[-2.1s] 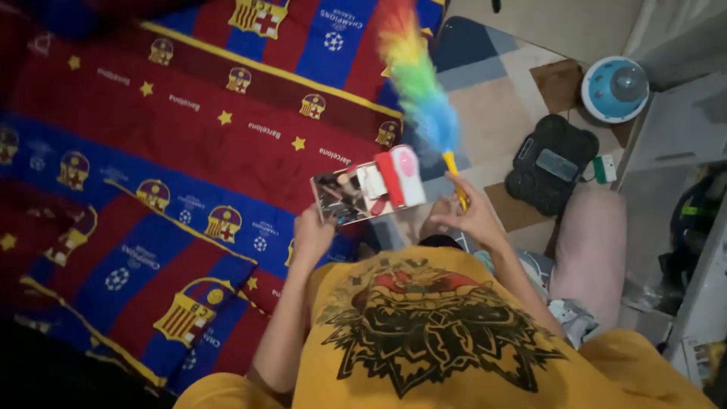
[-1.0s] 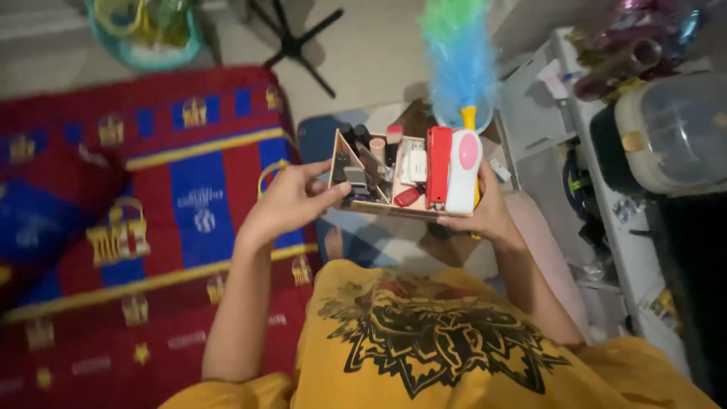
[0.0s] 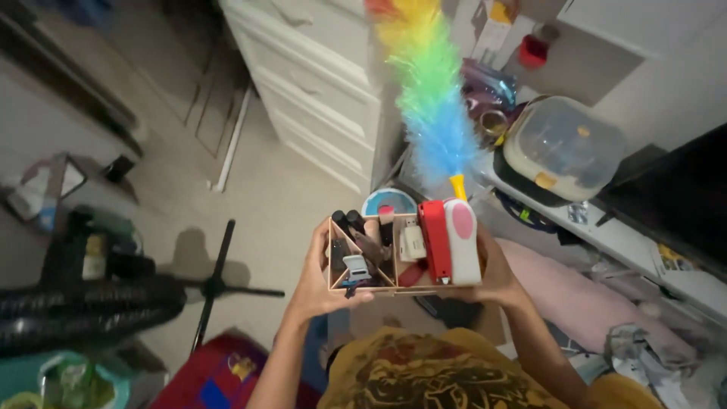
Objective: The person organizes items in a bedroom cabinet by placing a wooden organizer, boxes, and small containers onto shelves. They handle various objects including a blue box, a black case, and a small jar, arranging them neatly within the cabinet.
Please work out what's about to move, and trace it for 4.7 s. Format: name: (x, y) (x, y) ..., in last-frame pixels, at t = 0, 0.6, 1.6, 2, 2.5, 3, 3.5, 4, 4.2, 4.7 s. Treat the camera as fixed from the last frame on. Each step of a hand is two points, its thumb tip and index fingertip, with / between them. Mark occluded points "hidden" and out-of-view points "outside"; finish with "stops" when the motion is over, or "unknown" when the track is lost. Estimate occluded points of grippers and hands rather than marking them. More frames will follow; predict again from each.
peach desk organizer filled with cosmetics and a stapler: (401, 250) (354, 162) (531, 48) (526, 33) (499, 9) outside outside outside outside (460, 24)
rainbow feather duster: (432, 102) (416, 104) (626, 98) (623, 91) (586, 28) stops
left hand: (374, 300)/(343, 220) (314, 182)/(319, 122) (494, 63)/(488, 15) (491, 54)/(485, 1) (473, 30)/outside (459, 27)/outside (445, 20)/outside (447, 28)/outside (443, 15)/outside (440, 46)/outside
right hand: (437, 300)/(451, 225) (426, 242)/(438, 221) (575, 108)/(582, 109) (582, 116)/(600, 105) (516, 13)/outside (474, 25)/(463, 4) (527, 9)/(520, 4) (527, 12)/(523, 6) (511, 25)/(517, 7) (493, 22)/(473, 12)

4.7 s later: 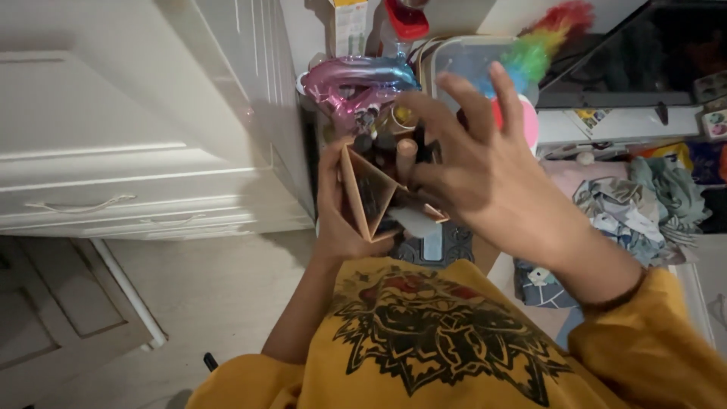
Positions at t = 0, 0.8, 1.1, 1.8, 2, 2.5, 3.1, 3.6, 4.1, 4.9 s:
peach desk organizer filled with cosmetics and a stapler: (403, 184) (393, 188) (401, 176) (398, 179) (392, 177) (388, 173) (391, 168) (392, 165) (399, 171) (401, 206)
small yellow cap-like item: hidden hidden hidden (384, 181) (401, 176) (446, 163) (508, 145) (453, 186) (429, 192) (422, 230)
left hand: (398, 231)/(344, 144) (388, 224)/(321, 138) (365, 239)/(316, 140) (388, 238)/(333, 146) (385, 232)/(334, 147) (394, 234)/(325, 142) (366, 229)/(297, 146) (368, 224)/(296, 146) (369, 233)/(305, 147) (350, 239)/(315, 174)
right hand: (460, 175)/(426, 181) (409, 157)/(417, 155) (458, 152)/(455, 143) (390, 197)/(387, 188) (400, 180)/(418, 188) (389, 178)/(395, 176) (501, 182)/(506, 180) (476, 188)/(456, 200) (457, 216)/(429, 211) (431, 247)/(453, 251)

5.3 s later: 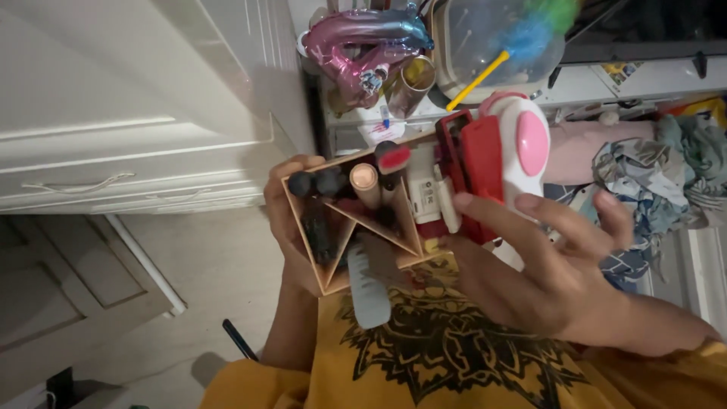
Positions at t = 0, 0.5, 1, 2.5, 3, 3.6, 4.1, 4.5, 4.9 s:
peach desk organizer filled with cosmetics and a stapler: (403, 204) (399, 204) (391, 196) (390, 217) (392, 217) (389, 184) (399, 163) (438, 130) (471, 6)
small yellow cap-like item: (432, 244) hidden hidden hidden (420, 252) (412, 225) (408, 202) (441, 160) (475, 43)
small metal clip: hidden hidden hidden (411, 249) (421, 228) hidden hidden hidden hidden
left hand: (346, 249)/(300, 173) (371, 260)/(313, 175) (370, 263)/(311, 172) (352, 274)/(297, 184) (348, 275)/(294, 183) (305, 188)/(310, 159) (349, 220)/(297, 117) (379, 187)/(333, 53) (411, 78)/outside
right hand: (466, 244)/(457, 249) (408, 268)/(397, 254) (421, 240)/(352, 226) (440, 278)/(434, 280) (478, 256)/(475, 237) (495, 226)/(523, 80) (456, 217)/(508, 72) (486, 196)/(599, 52) (528, 80)/outside

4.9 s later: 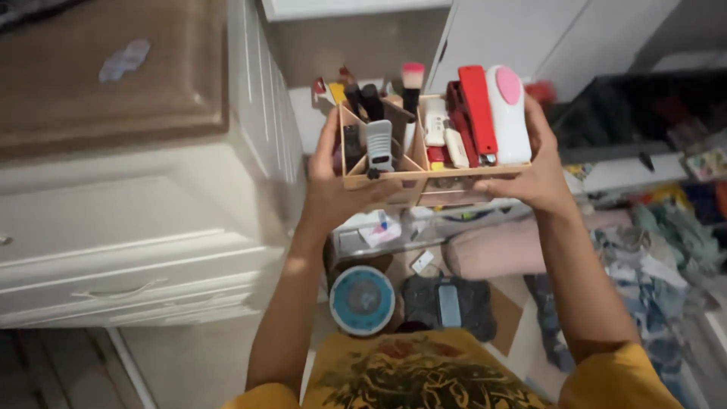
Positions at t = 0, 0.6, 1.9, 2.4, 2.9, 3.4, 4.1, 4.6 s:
peach desk organizer filled with cosmetics and a stapler: (429, 145) outside outside outside outside outside outside outside
left hand: (396, 190)/(333, 104) outside outside (403, 15)/outside (320, 6)/outside (407, 36)/outside outside outside
right hand: (478, 186)/(514, 85) (429, 5)/outside outside outside (358, 44)/outside outside outside outside

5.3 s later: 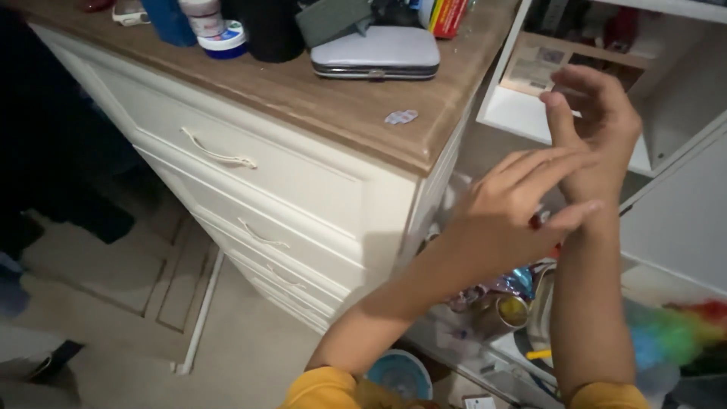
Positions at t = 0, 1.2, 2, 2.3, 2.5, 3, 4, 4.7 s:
yellow and green Kapur Ajaib box: (448, 16) outside (583, 184) (590, 206) (609, 205) (652, 194) (637, 94) (653, 98)
green and white card: hidden hidden hidden hidden (539, 182) (532, 178) (582, 153) (675, 137)
left hand: (591, 209)/(597, 159) (466, 198)/(467, 148) (546, 184)/(528, 151) (556, 203)/(541, 172) (564, 214)/(539, 183) (521, 175)/(513, 181) (558, 142)/(548, 123) (638, 142)/(645, 113)
right hand: (548, 93)/(562, 73) outside (625, 217)/(659, 198) (633, 238)/(662, 215) (664, 229)/(696, 209) (693, 221)/outside (643, 128)/(632, 117) (675, 166)/(670, 163)

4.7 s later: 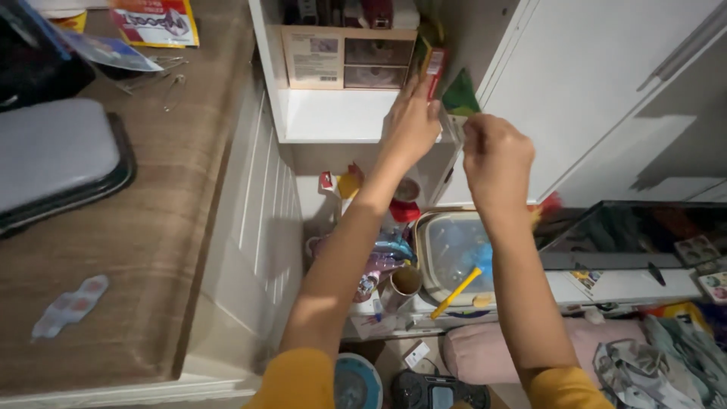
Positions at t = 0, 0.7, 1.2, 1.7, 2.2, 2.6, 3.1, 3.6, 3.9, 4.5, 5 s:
yellow and green Kapur Ajaib box: (431, 62) (427, 62) (410, 75) stops
green and white card: (460, 97) (436, 40) (433, 53) (430, 68) (425, 88) stops
blue sachet with a face picture: hidden hidden hidden hidden outside outside outside (268, 58) (347, 174) (322, 214) (271, 234)
blue sachet with a face picture: hidden hidden hidden hidden hidden hidden outside (316, 138) (389, 205) (386, 206) (403, 209)
left hand: (436, 105)/(430, 74) (410, 112)/(411, 91) (406, 115)/(399, 91) (336, 208)/(341, 180) (332, 235)/(333, 207) (312, 240)/(319, 209) (306, 231)/(308, 208) (322, 236)/(292, 193) (326, 249)/(267, 211) (293, 224)/(295, 200) (288, 221)/(317, 191)
right hand: (471, 127)/(466, 125) (427, 102)/(438, 86) (423, 93)/(430, 98) (148, 52)/(160, 44) outside outside outside (304, 41)/(320, 80) (378, 156)/(378, 163) (401, 199)/(396, 170) (422, 189)/(391, 173)

